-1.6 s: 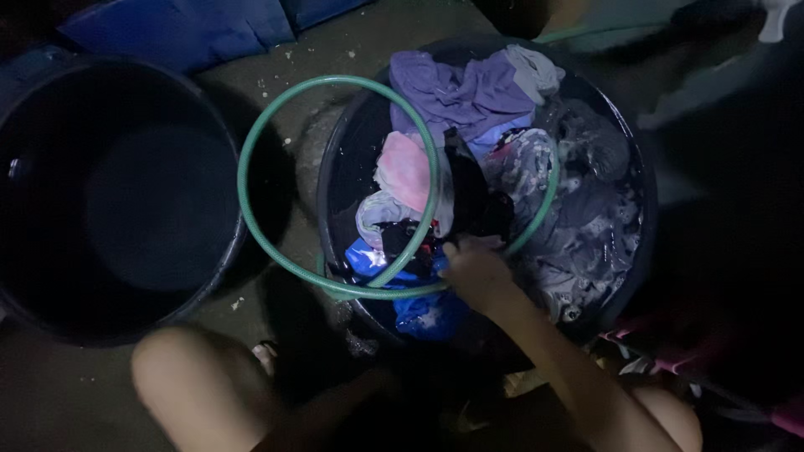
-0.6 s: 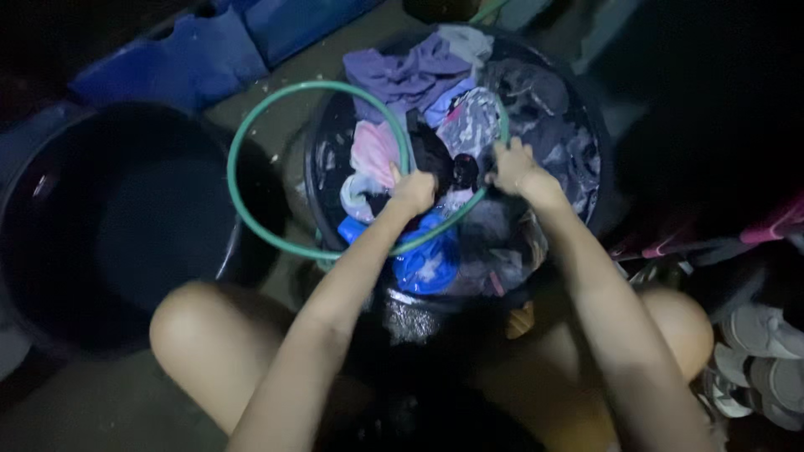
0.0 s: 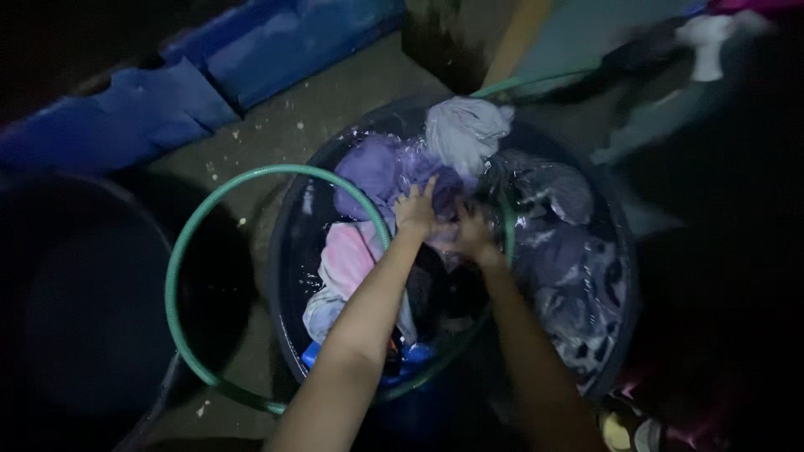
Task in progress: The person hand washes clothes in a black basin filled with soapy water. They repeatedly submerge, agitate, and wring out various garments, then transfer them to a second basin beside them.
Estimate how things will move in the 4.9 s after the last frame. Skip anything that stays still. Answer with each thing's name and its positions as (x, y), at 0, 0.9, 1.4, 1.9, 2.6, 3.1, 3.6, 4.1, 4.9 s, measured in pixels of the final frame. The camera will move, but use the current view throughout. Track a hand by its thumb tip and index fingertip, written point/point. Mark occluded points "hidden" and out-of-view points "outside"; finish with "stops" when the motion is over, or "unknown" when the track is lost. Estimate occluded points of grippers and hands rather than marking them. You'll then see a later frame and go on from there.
dark floral underwear: hidden hidden hidden hidden (465, 317) (456, 335) (442, 334) (490, 304) (489, 326)
purple garment: (396, 178) (393, 216) stops
light gray garment: (465, 132) (452, 159) (453, 176) (432, 160) stops
left hand: (436, 223)/(432, 178) (477, 205)/(475, 164) (462, 219)/(445, 209) (494, 296)/(497, 265) (448, 352)/(446, 340) (451, 352)/(442, 323) (446, 310)/(443, 286) (552, 319)/(520, 297) (356, 279)/(356, 260)
right hand: (435, 244)/(456, 195) (490, 227)/(497, 198) (483, 226)/(488, 207) (491, 278)/(500, 261) (474, 333)/(490, 307) (464, 347)/(468, 324) (445, 324)/(445, 317) (476, 294)/(506, 268) (718, 298)/(687, 276)

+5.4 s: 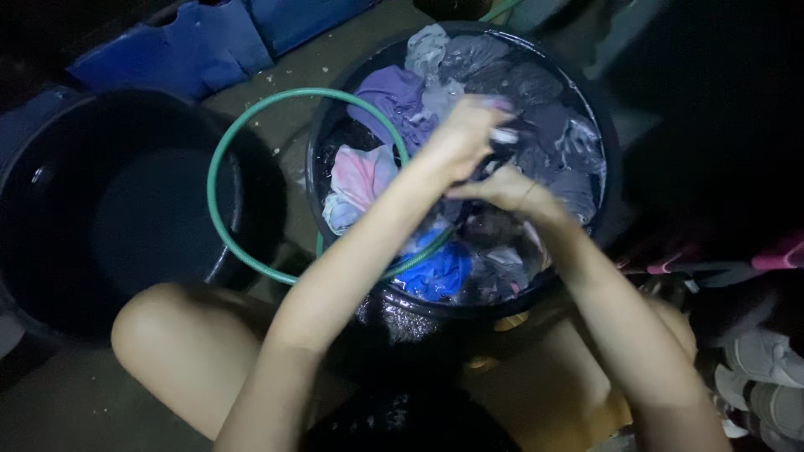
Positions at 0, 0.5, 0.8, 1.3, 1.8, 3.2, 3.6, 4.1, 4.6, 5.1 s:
dark floral underwear: (500, 144) (587, 119) (574, 147) (458, 159) (467, 170) (516, 157) (496, 130) (487, 135) (489, 201) (473, 193)
left hand: (504, 115)/(512, 108) (468, 181)/(455, 147) (444, 187)/(436, 168) (454, 163)/(456, 140) (408, 171)/(402, 154) (477, 158)/(490, 123) (415, 130)/(431, 90) (442, 92)/(440, 48) (471, 207)/(463, 183) (466, 193)/(452, 200)
right hand: (469, 177)/(474, 141) (680, 52)/(641, 42) (690, 87)/(672, 86) (471, 186)/(467, 148) (571, 140)/(533, 128) (547, 149)/(536, 112) (589, 145)/(579, 126) (521, 129)/(492, 132) (523, 199)/(512, 186) (470, 210)/(479, 192)

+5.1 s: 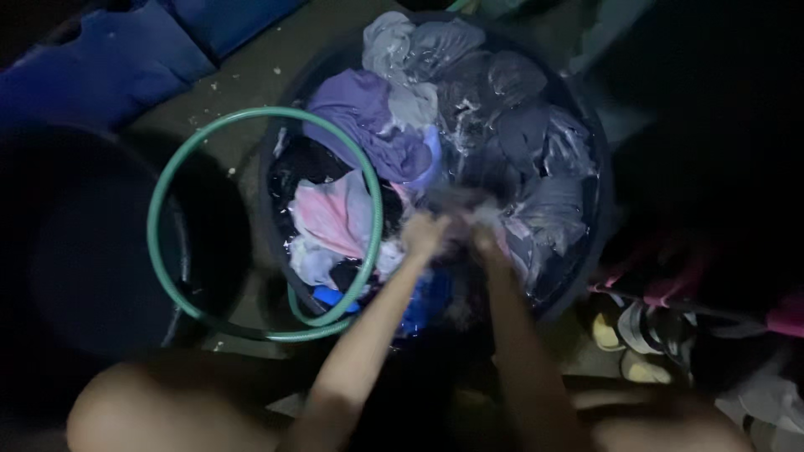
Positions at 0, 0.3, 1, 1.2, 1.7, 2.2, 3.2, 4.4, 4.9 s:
dark floral underwear: (457, 213) (468, 209) (460, 204) (460, 202) (533, 227) (524, 222) (477, 229) (461, 234) (482, 233)
green garden hose: (152, 226) (152, 226) (152, 226) (152, 226) (150, 226) (77, 232) (95, 210) (138, 202) (125, 207)
left hand: (450, 215)/(435, 223) (462, 205)/(443, 215) (466, 234)/(449, 232) (480, 222)/(475, 210) (434, 269)/(433, 241) (365, 335)/(362, 328) (389, 333)/(389, 335) (408, 300)/(410, 293) (447, 245)/(449, 233)
right hand: (455, 231)/(464, 209) (475, 210)/(470, 195) (461, 212)/(461, 200) (499, 214)/(481, 204) (576, 225)/(555, 209) (563, 210)/(538, 193) (508, 205)/(482, 198) (492, 208)/(479, 211) (508, 213)/(502, 216)

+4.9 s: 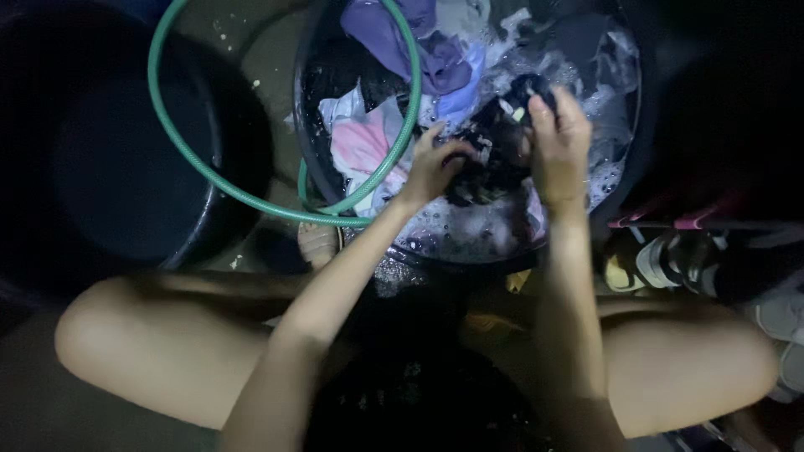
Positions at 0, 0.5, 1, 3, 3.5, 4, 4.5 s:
dark floral underwear: (500, 141) (550, 135) (514, 122) (471, 146) (475, 145) (461, 170) (480, 159)
left hand: (461, 164)/(464, 149) (433, 181)/(436, 145) (449, 113)/(453, 76) (511, 173)/(511, 163) (401, 147)/(411, 111) (447, 160)/(437, 157) (459, 129)/(449, 125)
right hand: (532, 104)/(525, 109) (716, 78)/(707, 76) (584, 134)/(598, 101) (500, 170)/(485, 161) (559, 155)/(572, 145) (470, 176)/(474, 164) (511, 162)/(512, 147)

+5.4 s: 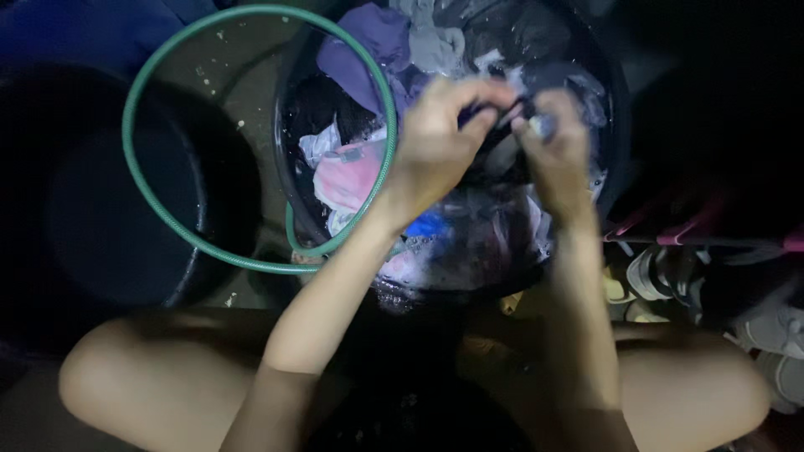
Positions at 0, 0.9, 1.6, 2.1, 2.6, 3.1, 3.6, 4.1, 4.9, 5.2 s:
dark floral underwear: (502, 136) (452, 191) (467, 185) (489, 178) (475, 200) (482, 179) (467, 243) (293, 185) (77, 254) (77, 254)
bright blue underwear with white trim: (427, 226) (427, 226) (427, 226) (427, 226) (427, 226) (427, 226) (427, 226) (427, 226) (427, 226) (437, 241)
left hand: (486, 130)/(498, 105) (446, 194)/(441, 179) (418, 162)/(403, 166) (441, 157)/(470, 154) (424, 166)/(478, 180) (496, 179)/(484, 144) (480, 289)/(498, 278) (352, 230)/(347, 224) (420, 203)/(422, 196) (458, 211)/(455, 202)
right hand: (513, 128)/(527, 112) (427, 206)/(431, 182) (484, 182)/(491, 149) (532, 170)/(515, 152) (496, 165)/(496, 151) (488, 142)/(470, 149) (417, 210)/(421, 212) (326, 145)/(301, 164) (453, 173)/(450, 173) (475, 222)/(485, 199)

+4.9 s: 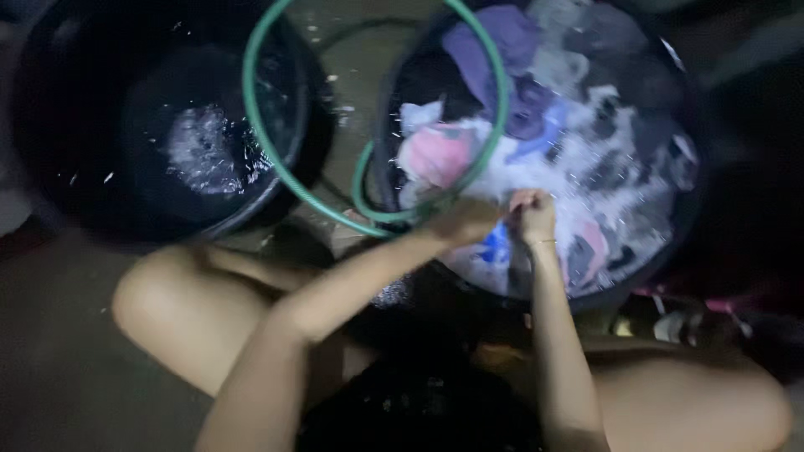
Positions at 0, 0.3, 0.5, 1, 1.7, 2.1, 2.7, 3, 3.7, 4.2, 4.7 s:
bright blue underwear with white trim: (495, 244) (506, 252) (530, 235) (651, 212) (674, 189) (664, 177) (630, 182) (602, 193) (651, 205) (544, 179) (554, 172)
green garden hose: (247, 78) (247, 78) (247, 78) (247, 78) (251, 68) (229, 56) (260, 50) stops
left hand: (483, 214)/(486, 208) (513, 232)/(512, 223) (535, 210)/(526, 203) (684, 160)/(662, 147) (484, 253)/(495, 229) (454, 251)/(456, 252) (564, 147)/(569, 134) (556, 161)/(557, 155) (533, 164)/(582, 137) (513, 216)/(507, 179) (544, 214)/(543, 203)
right hand: (521, 195)/(518, 194) (522, 248)/(538, 230) (544, 237)/(547, 227) (554, 227)/(567, 218) (770, 168)/(761, 150) (687, 145)/(720, 122) (581, 187)/(606, 142) (573, 200)/(559, 168) (669, 206)/(646, 204) (514, 230)/(516, 228) (523, 214)/(524, 212)

